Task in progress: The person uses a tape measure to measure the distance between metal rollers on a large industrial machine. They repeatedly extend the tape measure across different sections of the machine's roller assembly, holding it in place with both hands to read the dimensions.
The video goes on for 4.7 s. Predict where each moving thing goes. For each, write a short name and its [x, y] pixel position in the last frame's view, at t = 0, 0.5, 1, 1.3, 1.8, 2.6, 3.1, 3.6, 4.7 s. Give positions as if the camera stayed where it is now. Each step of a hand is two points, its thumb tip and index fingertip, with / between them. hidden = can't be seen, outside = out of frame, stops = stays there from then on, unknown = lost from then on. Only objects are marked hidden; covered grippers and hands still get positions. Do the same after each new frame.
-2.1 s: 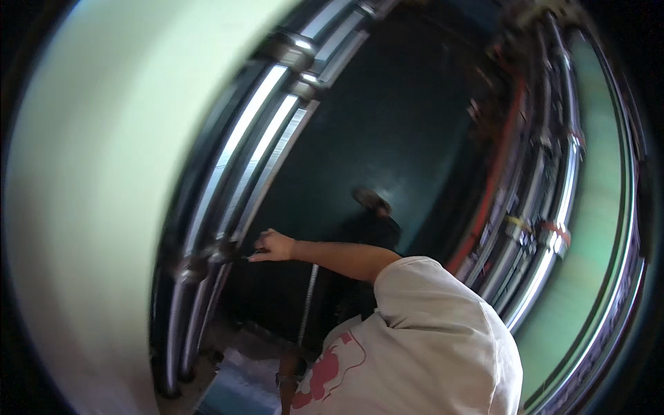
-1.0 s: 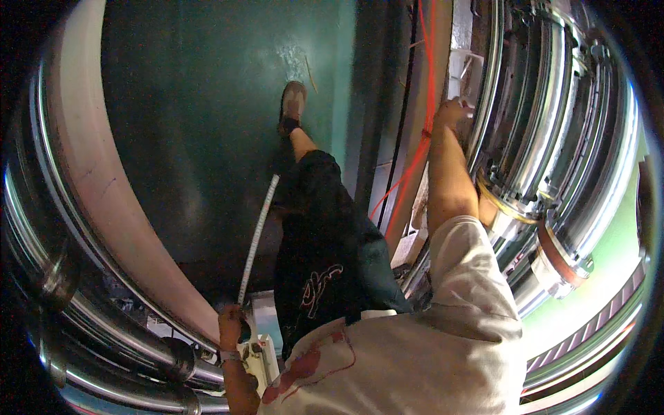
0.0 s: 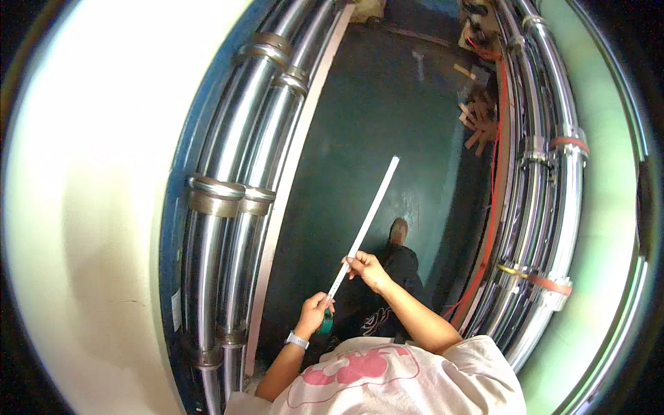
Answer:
green tape measure with white blade: [326, 322] [279, 340] [236, 392] [226, 394] [230, 382] [231, 371] [232, 368] [230, 359] [237, 274]
left hand: [329, 299]/[333, 304] [284, 315]/[289, 318] [235, 369]/[237, 370] [222, 375]/[224, 374] [210, 366]/[209, 361] [204, 368]/[208, 368] [212, 361]/[202, 359] [223, 341]/[225, 339] [222, 241]/[218, 242]
right hand: [349, 259]/[345, 262] [309, 148]/[310, 139] [238, 179]/[242, 179] [242, 166]/[247, 167] [240, 158]/[244, 157] [242, 153]/[245, 151] [244, 155]/[244, 151] [267, 109]/[270, 114] [287, 56]/[288, 57]

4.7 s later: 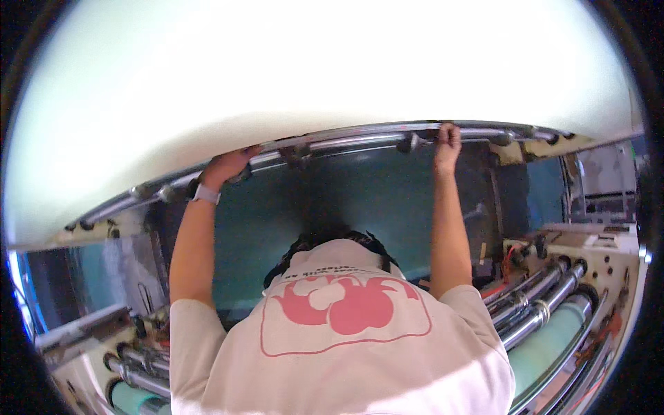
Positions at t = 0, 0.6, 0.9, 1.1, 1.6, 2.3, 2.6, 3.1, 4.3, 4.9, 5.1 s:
green tape measure with white blade: [240, 174] [242, 174] [241, 174] [240, 172] [243, 171] [418, 142] [396, 140] [382, 143] [471, 161] [497, 142] [494, 141]
left hand: [261, 147]/[256, 141] [263, 146]/[260, 137] [261, 145]/[257, 135] [262, 146]/[256, 134] [253, 153]/[248, 150] [417, 124]/[409, 115] [412, 119]/[400, 109] [425, 115]/[415, 101] [474, 145]/[471, 147] [504, 130]/[499, 125] [506, 126]/[498, 117]
right hand: [442, 128]/[442, 130] [445, 125]/[443, 128] [444, 125]/[442, 127] [444, 127]/[443, 128] [441, 130]/[443, 130] [528, 128]/[530, 124] [529, 127]/[529, 122] [532, 127]/[534, 119] [527, 142]/[522, 140] [546, 129]/[545, 128] [547, 129]/[546, 128]

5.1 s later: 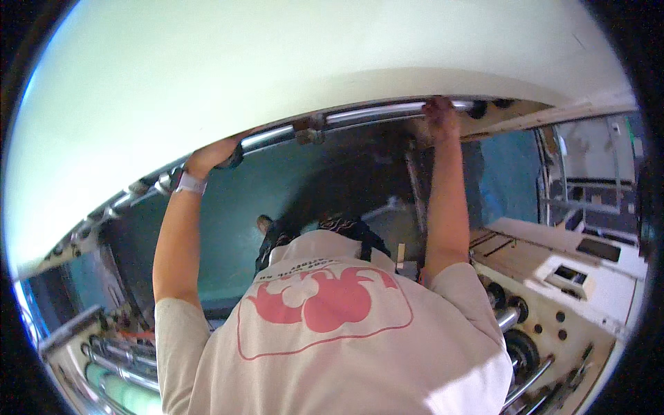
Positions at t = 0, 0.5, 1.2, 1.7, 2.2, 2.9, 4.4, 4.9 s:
green tape measure with white blade: [231, 159] [231, 158] [230, 156] [226, 156] [228, 155] [228, 155] [356, 298] [298, 367]
left hand: [249, 129]/[244, 117] [257, 127]/[249, 117] [252, 126]/[247, 118] [250, 126]/[248, 127] [251, 129]/[249, 129] [255, 128]/[250, 130] [397, 292]/[392, 293] [444, 308]/[443, 309]
right hand: [434, 95]/[434, 94] [439, 94]/[436, 92] [442, 97]/[433, 103] [559, 330]/[520, 325] [571, 341]/[522, 347] [568, 336]/[514, 351] [368, 296]/[366, 288] [303, 360]/[298, 359]

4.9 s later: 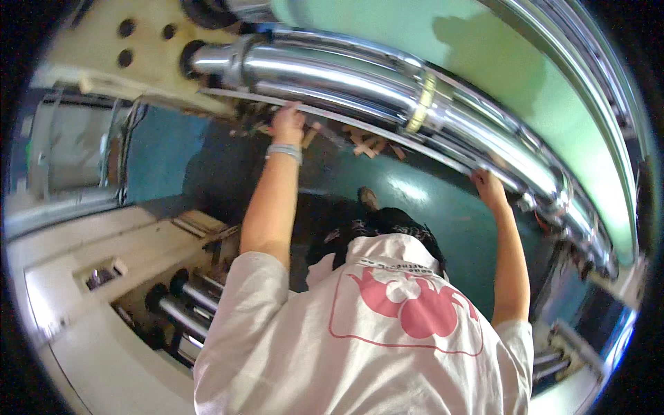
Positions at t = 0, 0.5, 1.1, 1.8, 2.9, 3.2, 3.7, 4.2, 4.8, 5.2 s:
green tape measure with white blade: [481, 189] [480, 177] [479, 176] [479, 172] [215, 201] [176, 187] [138, 171] [123, 163] [136, 169] [133, 174]
left hand: [293, 105]/[295, 102] [290, 100]/[291, 97] [291, 97]/[290, 93] [290, 98]/[290, 96] [203, 197]/[205, 195] [167, 180]/[169, 178] [134, 169]/[136, 166] [121, 164]/[124, 164] [137, 179]/[140, 176] [136, 181]/[138, 177]
right hand: [472, 175]/[475, 177] [472, 169]/[473, 171] [469, 166]/[471, 169] [471, 168]/[472, 168] [221, 189]/[228, 184] [195, 179]/[202, 177] [158, 160]/[163, 156] [126, 129]/[129, 129] [97, 158]/[98, 155] [99, 174]/[101, 173]

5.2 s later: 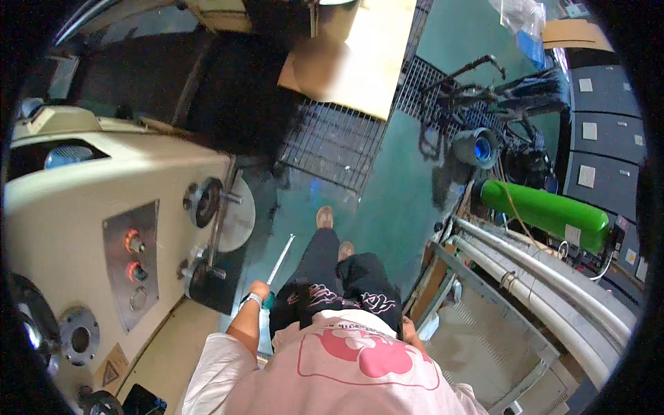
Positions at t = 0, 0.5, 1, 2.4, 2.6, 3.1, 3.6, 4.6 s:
green tape measure with white blade: [268, 300] [283, 224] [266, 164] [100, 49] [90, 40] hidden hidden [88, 14]
left hand: [266, 288]/[264, 291] [287, 210]/[282, 212] [254, 150]/[260, 151] [105, 38]/[107, 39] [94, 31]/[96, 33] unknown
right hand: [397, 321]/[395, 321] [418, 220]/[417, 225] [346, 75]/[351, 81] [118, 25]/[119, 25] [109, 17]/[110, 18] outside outside outside

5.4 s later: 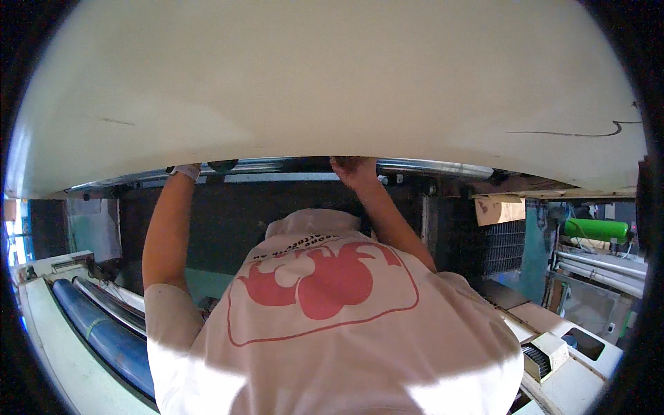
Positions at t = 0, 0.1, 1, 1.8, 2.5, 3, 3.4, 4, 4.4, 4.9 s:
green tape measure with white blade: [223, 165] [223, 166] [224, 168] [280, 176] [167, 228] [107, 212] [87, 198] [73, 189] [80, 184] [79, 182]
left hand: [218, 121]/[209, 107] [218, 121]/[209, 108] [223, 122]/[213, 113] [294, 173]/[289, 166] [147, 223]/[151, 219] [74, 220]/[76, 218] [71, 192]/[72, 192] [63, 180]/[64, 179] [73, 186]/[77, 185] [78, 173]/[79, 172]
right hand: [367, 136]/[345, 136] [368, 137]/[345, 137] [369, 138]/[350, 138] [343, 183]/[334, 188] [163, 217]/[169, 222] [113, 208]/[115, 208] [86, 195]/[88, 190] [83, 178]/[87, 174] [78, 175]/[82, 166] [84, 171]/[82, 155]

